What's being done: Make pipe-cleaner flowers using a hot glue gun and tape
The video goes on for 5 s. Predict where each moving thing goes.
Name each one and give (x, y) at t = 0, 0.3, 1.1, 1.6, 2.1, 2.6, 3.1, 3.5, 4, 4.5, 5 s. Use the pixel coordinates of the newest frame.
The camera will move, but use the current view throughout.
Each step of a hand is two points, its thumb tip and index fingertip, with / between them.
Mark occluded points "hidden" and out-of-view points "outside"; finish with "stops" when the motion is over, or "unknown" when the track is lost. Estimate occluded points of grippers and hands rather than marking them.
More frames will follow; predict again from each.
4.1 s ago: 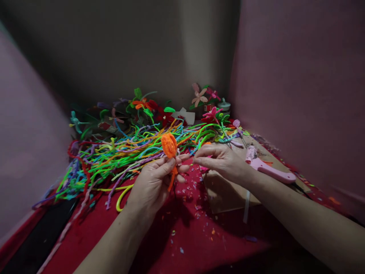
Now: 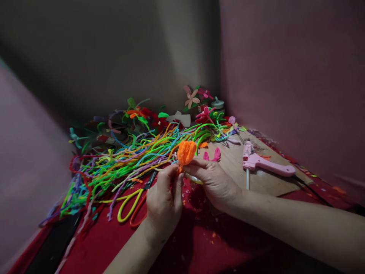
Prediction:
orange pipe-cleaner flower: (186, 154) (186, 154) (186, 155) (189, 154) (187, 152) (187, 154) (184, 155) (186, 155) (182, 156) (179, 156) (183, 160)
left hand: (180, 177)/(180, 168) (183, 176)/(184, 165) (185, 171)/(182, 175) (183, 173)/(180, 163) (183, 171)/(183, 171) (184, 174)/(185, 178) (183, 174)/(182, 184) (186, 174)/(187, 183) (182, 162)/(170, 142) (182, 158)/(178, 146) (184, 160)/(184, 145)
right hand: (184, 167)/(178, 162) (186, 165)/(179, 164) (186, 170)/(177, 170) (184, 167)/(182, 163) (184, 169)/(180, 163) (185, 171)/(181, 166) (183, 171)/(176, 169) (186, 173)/(181, 170) (184, 172)/(175, 171) (185, 169)/(175, 173) (184, 177)/(180, 180)

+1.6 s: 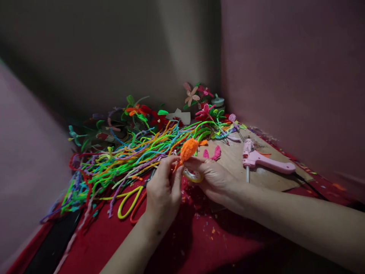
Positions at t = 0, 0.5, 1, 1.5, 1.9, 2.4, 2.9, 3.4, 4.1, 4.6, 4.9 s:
orange pipe-cleaner flower: (189, 151) (186, 149) (187, 151) (184, 152) (185, 152) (181, 153) (179, 153) (182, 157) (184, 157) (186, 155) (191, 141)
left hand: (183, 170)/(179, 161) (182, 168)/(183, 168) (184, 171)/(185, 175) (182, 171)/(182, 180) (186, 171)/(187, 180) (182, 159)/(169, 139) (182, 155)/(177, 143) (183, 157)/(183, 142) (181, 145)/(195, 144) (185, 143)/(197, 145) (176, 132)/(182, 133)
right hand: (184, 164)/(182, 160) (184, 166)/(180, 159) (185, 168)/(180, 163) (183, 168)/(175, 166) (186, 170)/(180, 167) (183, 169)/(174, 167) (185, 165)/(175, 170) (183, 174)/(180, 177) (186, 178)/(183, 173) (187, 177)/(192, 172) (188, 157)/(184, 156)

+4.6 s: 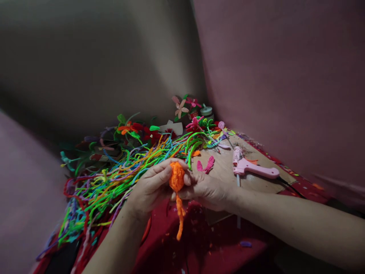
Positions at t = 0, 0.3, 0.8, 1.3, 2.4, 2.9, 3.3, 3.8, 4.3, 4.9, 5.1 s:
orange pipe-cleaner flower: (177, 178) (181, 162) (187, 157) (186, 158) (182, 162) (183, 163) (185, 163) (182, 164) stops
left hand: (174, 167)/(186, 167) (166, 155)/(173, 153) (181, 180)/(182, 178) (184, 180)/(182, 178) (182, 182)/(182, 188) (181, 182)/(182, 191) (184, 183)/(185, 184) (178, 185)/(181, 186) (179, 183)/(182, 192) (181, 184)/(182, 192) (182, 186)/(182, 194)
right hand: (179, 200)/(185, 192) (179, 180)/(176, 177) (182, 174)/(180, 169) (182, 172)/(180, 168) (179, 180)/(176, 176) (178, 180)/(173, 176) (180, 180)/(177, 175) (178, 182)/(174, 181) (179, 184)/(177, 179) (178, 183)/(176, 179) (180, 184)/(175, 181)

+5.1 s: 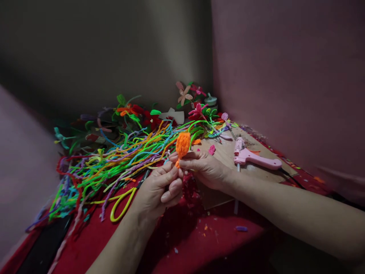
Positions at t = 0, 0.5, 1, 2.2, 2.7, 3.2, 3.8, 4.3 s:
orange pipe-cleaner flower: (182, 145) (185, 146) (182, 144) (169, 170) (167, 189) (160, 163) (160, 161) (170, 154)
left hand: (181, 167)/(181, 175) (178, 171)/(180, 170) (181, 165)/(179, 174) (160, 173)/(167, 144) (164, 197)/(172, 184) (157, 153)/(167, 147) (158, 151)/(169, 145) (166, 139)/(171, 137)
right hand: (180, 164)/(174, 161) (179, 163)/(177, 160) (178, 164)/(175, 160) (172, 177)/(163, 184) (173, 198)/(169, 202) (164, 189)/(161, 194) (167, 190)/(164, 194) (173, 177)/(177, 179)

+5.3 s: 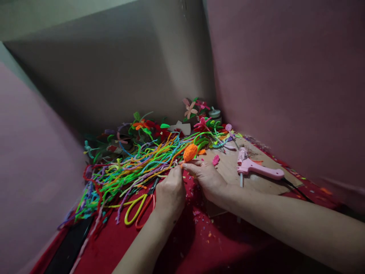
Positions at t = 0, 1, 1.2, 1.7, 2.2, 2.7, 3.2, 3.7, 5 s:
left hand: (179, 176)/(184, 174) (184, 172)/(183, 176) (181, 172)/(182, 178) (183, 175)/(188, 179) (192, 185)/(192, 187) (193, 182)/(191, 173) (189, 176)/(189, 183) (185, 176)/(185, 183) (184, 177)/(187, 183)
right hand: (182, 166)/(181, 164) (181, 171)/(176, 169) (182, 172)/(177, 169) (186, 173)/(183, 171) (189, 167)/(186, 166) (189, 167)/(186, 165) (187, 173)/(184, 170) (183, 175)/(181, 172) (183, 172)/(180, 169)

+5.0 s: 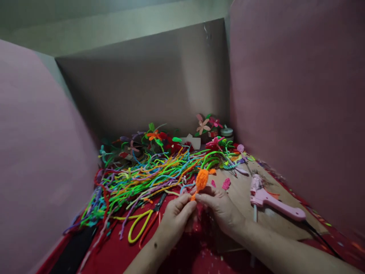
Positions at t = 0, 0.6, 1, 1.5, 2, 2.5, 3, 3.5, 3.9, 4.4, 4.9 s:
left hand: (198, 202)/(199, 208) (197, 198)/(197, 206) (196, 198)/(197, 207) (200, 202)/(200, 198) (197, 203)/(200, 207) (198, 202)/(202, 206) (200, 203)/(200, 213) (199, 203)/(200, 196) (196, 201)/(197, 207) (197, 201)/(197, 208) (194, 197)/(200, 208)

